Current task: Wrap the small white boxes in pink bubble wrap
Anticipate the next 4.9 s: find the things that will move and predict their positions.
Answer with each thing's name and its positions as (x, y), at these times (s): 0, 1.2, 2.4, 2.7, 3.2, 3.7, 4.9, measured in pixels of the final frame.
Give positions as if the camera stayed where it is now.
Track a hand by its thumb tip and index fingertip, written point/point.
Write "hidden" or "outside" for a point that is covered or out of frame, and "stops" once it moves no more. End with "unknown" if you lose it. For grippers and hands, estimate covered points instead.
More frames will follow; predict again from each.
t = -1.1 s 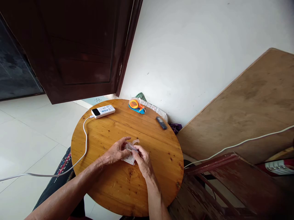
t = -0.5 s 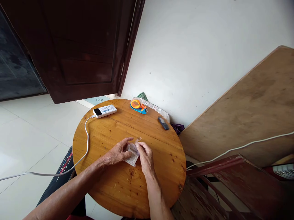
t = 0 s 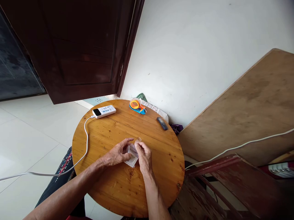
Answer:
left hand: (134, 157)/(135, 141) (133, 162)/(137, 148) (134, 164)/(137, 147) (134, 163)/(136, 146) (133, 163)/(137, 147) (133, 162)/(134, 152) (127, 166)/(137, 150)
right hand: (136, 143)/(135, 147) (140, 146)/(142, 142) (142, 147)/(143, 142) (146, 147)/(147, 141) (139, 149)/(138, 141) (142, 148)/(139, 145) (140, 150)/(137, 152)

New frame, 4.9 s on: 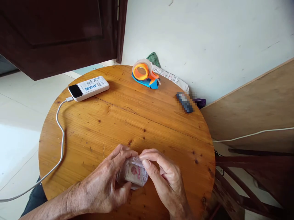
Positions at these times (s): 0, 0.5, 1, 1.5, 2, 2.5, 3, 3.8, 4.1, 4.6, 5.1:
pink bubble wrap sheet: (135, 172) (136, 173) (130, 172) (131, 172) (134, 170) (135, 167) (133, 165) (129, 166) (126, 164) (131, 154) (131, 153)
small white box: (134, 173) (135, 175) (130, 173) (131, 172) (133, 173) (134, 168) (133, 166) hidden hidden (131, 153) (131, 152)
left hand: (124, 181)/(140, 159) (122, 182)/(132, 167) (127, 179)/(133, 162) (128, 178)/(132, 158) (134, 170)/(135, 146) (132, 161)/(134, 141) (131, 158)/(133, 139) (129, 153)/(133, 139) (126, 151)/(132, 145) (126, 144)/(128, 136) (127, 148)/(131, 134)
right hand: (145, 161)/(140, 163) (149, 158)/(142, 160) (141, 169)/(134, 172) (144, 167)/(140, 170) (144, 157)/(141, 146) (141, 151)/(140, 148) (143, 146)/(142, 150) (137, 169)/(130, 162) (133, 176)/(127, 163) (139, 165)/(130, 152) (136, 165)/(129, 156)

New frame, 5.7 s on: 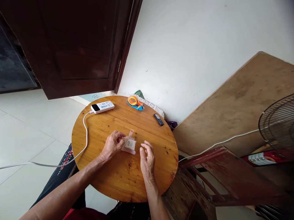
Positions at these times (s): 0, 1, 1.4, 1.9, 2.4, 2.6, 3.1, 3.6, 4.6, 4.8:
left hand: (124, 139)/(125, 138) (128, 147)/(130, 144) (129, 147)/(130, 144) (129, 147)/(130, 145) (129, 147)/(129, 144) (129, 147)/(130, 143) (129, 147)/(130, 142) (129, 147)/(129, 145) stops
right hand: (142, 148)/(141, 145) (135, 128)/(134, 130) (136, 129)/(134, 131) (133, 130)/(133, 125) (134, 134)/(133, 131) (134, 139)/(131, 139) (135, 141)/(130, 142) (131, 132)/(130, 128) (138, 137)/(132, 133) (135, 136)/(134, 130)

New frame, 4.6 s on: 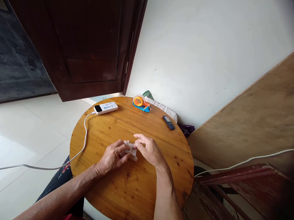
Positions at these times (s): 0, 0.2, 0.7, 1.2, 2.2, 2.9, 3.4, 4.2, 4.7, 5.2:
pink bubble wrap sheet: (131, 150) (131, 150) (131, 150) (131, 150) (129, 150) (129, 150) (132, 149) (130, 148) (134, 142) (138, 141)
small white box: (131, 150) (131, 149) (131, 149) (131, 149) (130, 149) (130, 149) (132, 152) (120, 156) (128, 149) (135, 145)
left hand: (129, 153)/(130, 150) (130, 152)/(130, 151) (130, 152)/(132, 151) (131, 152)/(132, 151) (110, 133)/(111, 131) (119, 142)/(120, 140) (127, 152)/(126, 146) (125, 145)/(127, 139) (123, 143)/(122, 142) (114, 136)/(114, 130)
right hand: (138, 142)/(133, 137) (136, 141)/(135, 134) (130, 145)/(130, 135) (130, 145)/(130, 136) (149, 135)/(149, 134) (141, 137)/(141, 134) (136, 134)/(137, 130) (143, 134)/(144, 142) (148, 141)/(146, 145) (157, 135)/(156, 134)

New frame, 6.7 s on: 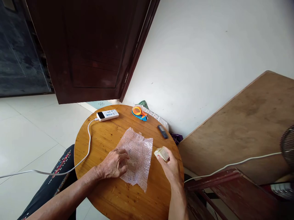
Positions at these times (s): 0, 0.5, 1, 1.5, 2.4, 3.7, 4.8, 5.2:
pink bubble wrap sheet: (135, 157) (135, 157) (134, 157) (133, 158) (130, 158) (131, 158) (141, 150) (141, 151)
small white box: (162, 154) (166, 160) (163, 160) (163, 160) (163, 160) (137, 154) (142, 156) (141, 157)
left hand: (125, 166)/(130, 161) (125, 166)/(129, 162) (125, 163)/(127, 163) (134, 145)/(134, 137) (139, 215)/(143, 193) (130, 190)/(135, 179) (137, 153)/(136, 156) (136, 154)/(136, 154)
right hand: (157, 155)/(160, 147) (152, 155)/(150, 150) (140, 151)/(139, 144) (142, 150)/(142, 144) (144, 151)/(143, 144) (138, 160)/(137, 148) (145, 157)/(142, 152) (144, 157)/(143, 159)

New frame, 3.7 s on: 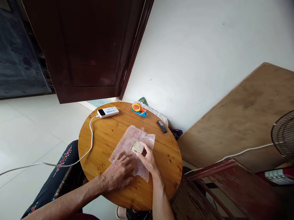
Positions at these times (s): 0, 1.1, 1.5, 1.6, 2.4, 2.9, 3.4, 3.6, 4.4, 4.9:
pink bubble wrap sheet: (133, 152) (141, 144) (141, 144) (140, 144) (139, 141) (137, 142) (137, 141) (140, 141) (145, 146) (144, 147)
left hand: (133, 179)/(137, 170) (138, 147)/(138, 149) (137, 147)/(137, 147) (137, 148)/(137, 148) (139, 148)/(137, 147) (120, 139)/(117, 136) (124, 145)/(123, 143) (131, 143)/(129, 145) (136, 150)/(135, 153) (137, 151)/(138, 151)
right hand: (139, 153)/(138, 142) (145, 150)/(143, 146) (144, 150)/(144, 152) (144, 151)/(144, 153) (140, 149)/(140, 149) (137, 154)/(136, 148) (134, 153)/(133, 150) (137, 152)/(133, 150) (153, 156)/(152, 152) (147, 152)/(152, 145)

